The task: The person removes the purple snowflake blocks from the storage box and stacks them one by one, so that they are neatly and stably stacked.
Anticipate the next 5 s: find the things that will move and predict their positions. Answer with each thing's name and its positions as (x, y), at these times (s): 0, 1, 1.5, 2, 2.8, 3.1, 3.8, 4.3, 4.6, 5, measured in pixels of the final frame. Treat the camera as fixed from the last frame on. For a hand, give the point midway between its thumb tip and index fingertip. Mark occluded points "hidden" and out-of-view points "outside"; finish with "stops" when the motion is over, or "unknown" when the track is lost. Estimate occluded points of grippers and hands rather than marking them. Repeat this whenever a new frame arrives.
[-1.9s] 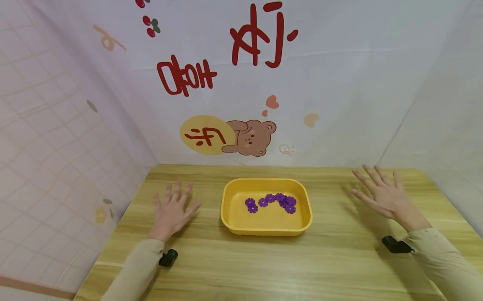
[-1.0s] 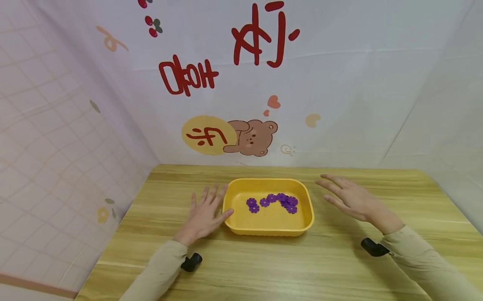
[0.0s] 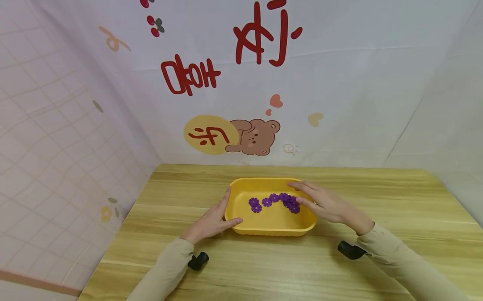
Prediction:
purple snowflake block: (283, 196) (283, 196) (275, 199) (268, 203) (265, 207) (265, 207) (263, 204) (267, 200) (274, 196) (285, 192)
right hand: (293, 193) (276, 193) (272, 201) (270, 206) (268, 209) (268, 210) (265, 207) (269, 203) (275, 199) (287, 195)

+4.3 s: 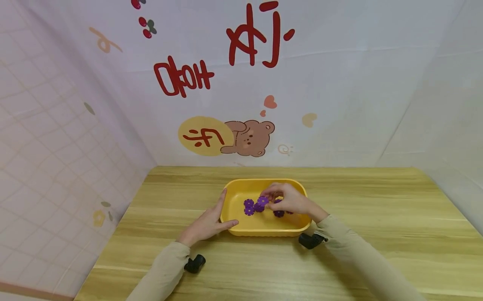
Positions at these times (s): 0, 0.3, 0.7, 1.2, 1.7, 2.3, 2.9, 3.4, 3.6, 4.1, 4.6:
purple snowflake block: (263, 201) (270, 196) (280, 192) (293, 191) (303, 191) (311, 190) (316, 193) (321, 198) stops
right hand: (265, 204) (271, 200) (282, 195) (295, 193) (305, 193) (313, 192) (320, 196) (323, 200) stops

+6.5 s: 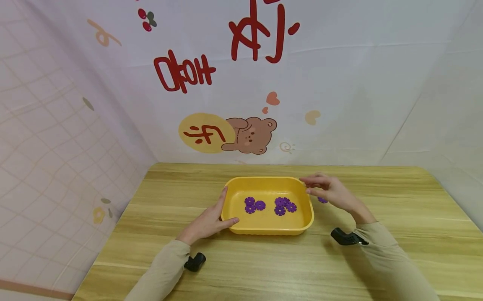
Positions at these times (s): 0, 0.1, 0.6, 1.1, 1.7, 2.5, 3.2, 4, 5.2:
purple snowflake block: (260, 205) (260, 205) (260, 205) (260, 205) (260, 205) (260, 204) (260, 205) (264, 195) (291, 188)
right hand: (306, 186) (303, 186) (289, 185) (270, 183) (259, 197) (259, 205) (260, 208) (264, 198) (291, 191)

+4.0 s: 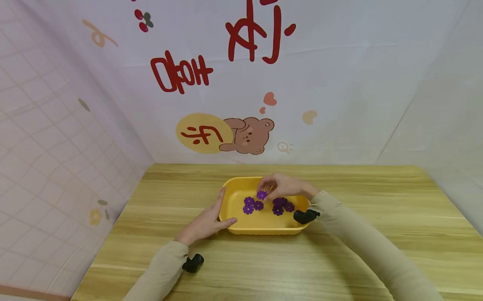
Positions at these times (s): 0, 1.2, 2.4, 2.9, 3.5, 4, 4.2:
purple snowflake block: (262, 195) (289, 188) (311, 186) (319, 190) (321, 195) stops
right hand: (262, 198) (288, 191) (312, 188) (319, 190) (322, 197) stops

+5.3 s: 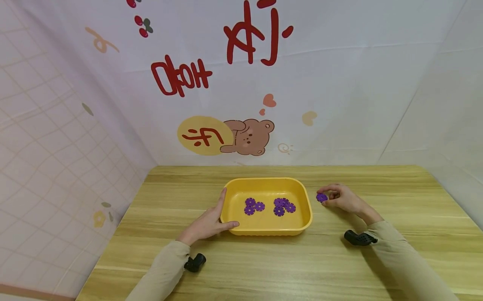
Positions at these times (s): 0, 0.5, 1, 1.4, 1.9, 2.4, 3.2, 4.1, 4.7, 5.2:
purple snowflake block: (279, 201) (279, 201) (279, 201) (279, 201) (279, 201) (279, 201) (278, 202) (268, 201) stops
right hand: (323, 200) (322, 199) (319, 192) (306, 187) (290, 189) (279, 192) (276, 203) (267, 202) stops

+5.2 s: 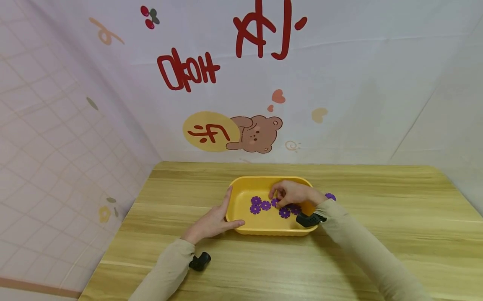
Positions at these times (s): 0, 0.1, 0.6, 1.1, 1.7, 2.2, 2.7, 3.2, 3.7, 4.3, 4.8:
purple snowflake block: (275, 202) (276, 202) (276, 202) (274, 200) (275, 200) (275, 200) (274, 200) (272, 200) (275, 198) (287, 194) (298, 190)
right hand: (275, 205) (275, 205) (276, 204) (275, 201) (276, 202) (277, 202) (274, 203) (273, 203) (277, 201) (289, 197) (300, 193)

